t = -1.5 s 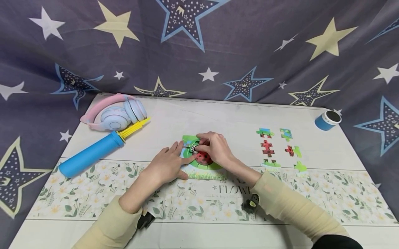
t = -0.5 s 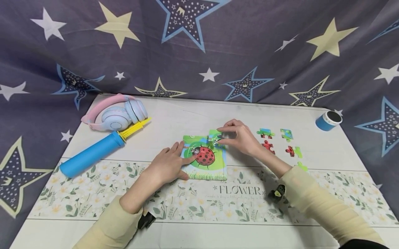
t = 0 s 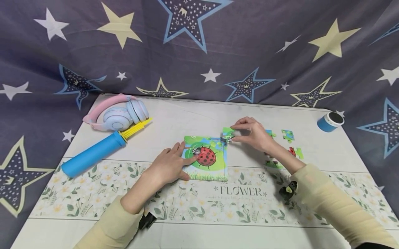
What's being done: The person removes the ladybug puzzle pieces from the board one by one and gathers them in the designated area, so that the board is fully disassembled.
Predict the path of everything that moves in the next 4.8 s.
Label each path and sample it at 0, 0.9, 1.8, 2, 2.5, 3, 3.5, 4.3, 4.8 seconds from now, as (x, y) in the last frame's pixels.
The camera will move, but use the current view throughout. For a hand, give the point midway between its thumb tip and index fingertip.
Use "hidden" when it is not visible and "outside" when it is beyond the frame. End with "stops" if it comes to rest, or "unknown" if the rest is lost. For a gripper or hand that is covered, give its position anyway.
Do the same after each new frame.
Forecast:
green corner puzzle piece with ladybug antenna: (228, 134) (238, 132) (242, 133) stops
right hand: (228, 134) (238, 132) (240, 133) (241, 133) (241, 128) (223, 129) (198, 143) (191, 152) (190, 153)

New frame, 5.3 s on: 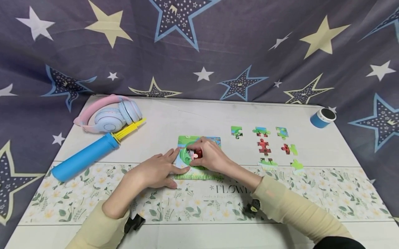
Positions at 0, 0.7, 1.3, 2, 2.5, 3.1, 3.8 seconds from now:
green and red edge puzzle piece: (186, 155) (186, 155) (187, 154) (200, 150) (216, 147) (233, 146) (237, 148)
right hand: (184, 155) (185, 154) (185, 153) (198, 151) (214, 148) (231, 148) (235, 149)

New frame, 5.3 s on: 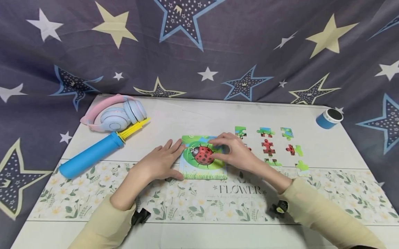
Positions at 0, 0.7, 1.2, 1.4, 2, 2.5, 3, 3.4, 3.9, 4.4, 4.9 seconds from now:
pale corner puzzle piece with grass: (188, 170) (188, 170) (188, 169) (188, 169) (188, 169) (188, 169) (188, 169) (190, 168) (202, 163) (225, 161) (238, 164)
right hand: (206, 150) (185, 166) (185, 167) (185, 167) (186, 166) (185, 166) (186, 165) (187, 165) (198, 161) (221, 160) (233, 162)

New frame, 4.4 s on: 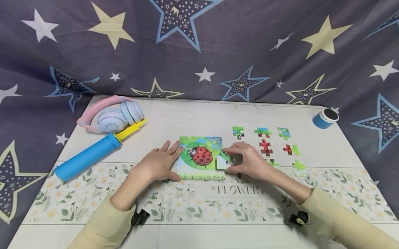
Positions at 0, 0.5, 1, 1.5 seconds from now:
pale corner puzzle piece with grass: (223, 162) (236, 164) (240, 165) (241, 166)
right hand: (219, 161) (231, 162) (234, 165) (236, 166)

